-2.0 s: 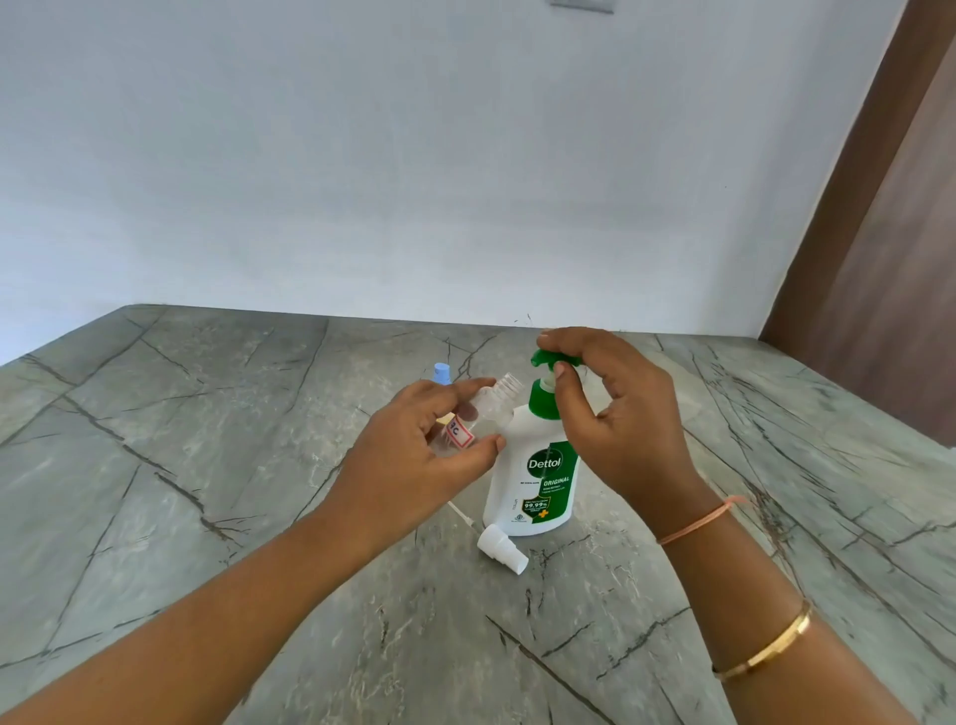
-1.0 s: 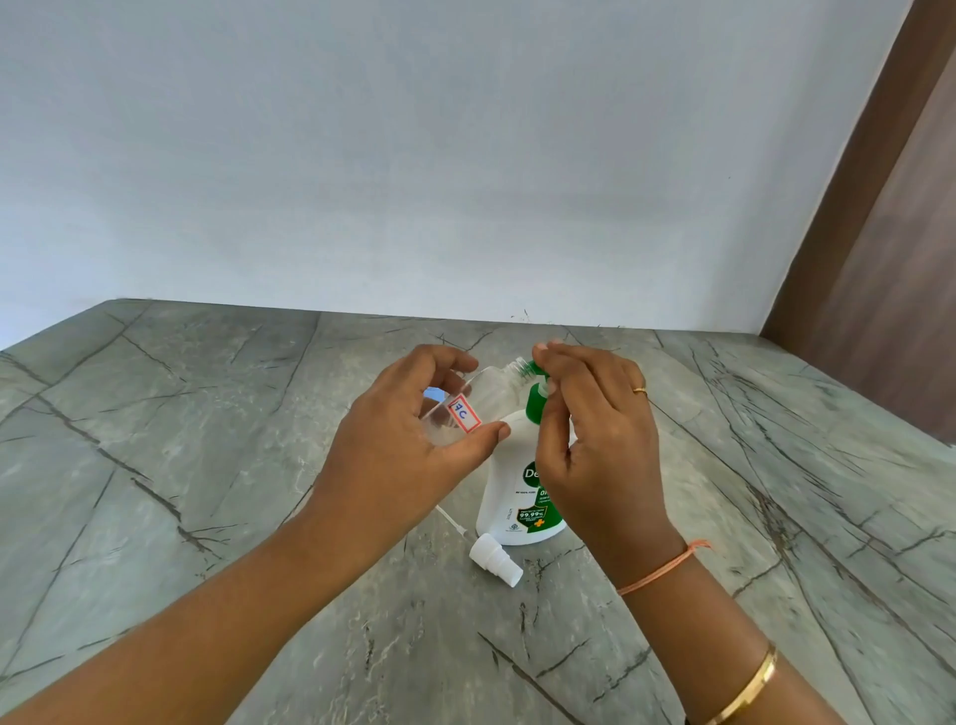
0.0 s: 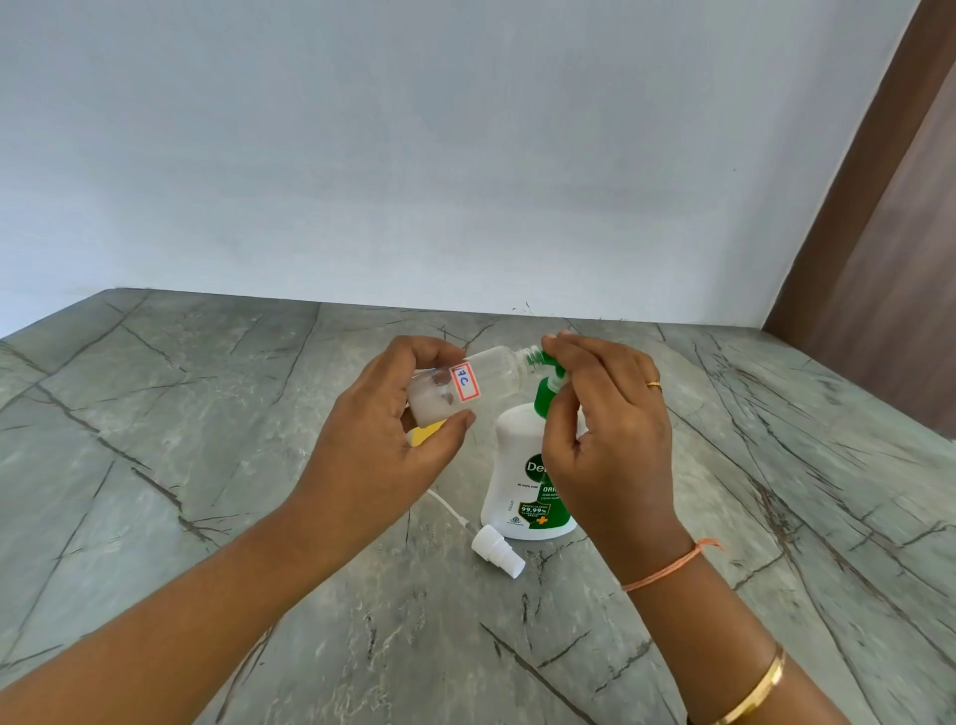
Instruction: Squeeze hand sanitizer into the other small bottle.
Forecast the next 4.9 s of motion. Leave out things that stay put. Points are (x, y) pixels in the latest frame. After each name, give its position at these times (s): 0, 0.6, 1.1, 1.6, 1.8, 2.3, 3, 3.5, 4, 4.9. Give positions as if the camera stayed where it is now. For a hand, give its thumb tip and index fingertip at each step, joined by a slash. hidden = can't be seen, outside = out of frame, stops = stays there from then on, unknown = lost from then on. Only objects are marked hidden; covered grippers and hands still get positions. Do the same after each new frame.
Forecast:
left hand: (474, 416)/(466, 361) (475, 411)/(467, 356) (476, 406)/(468, 351) (478, 419)/(462, 371) (477, 420)/(462, 372) (474, 419)/(459, 370) (480, 421)/(465, 370) (482, 420)/(464, 372) (481, 426)/(463, 375) (487, 432)/(466, 384)

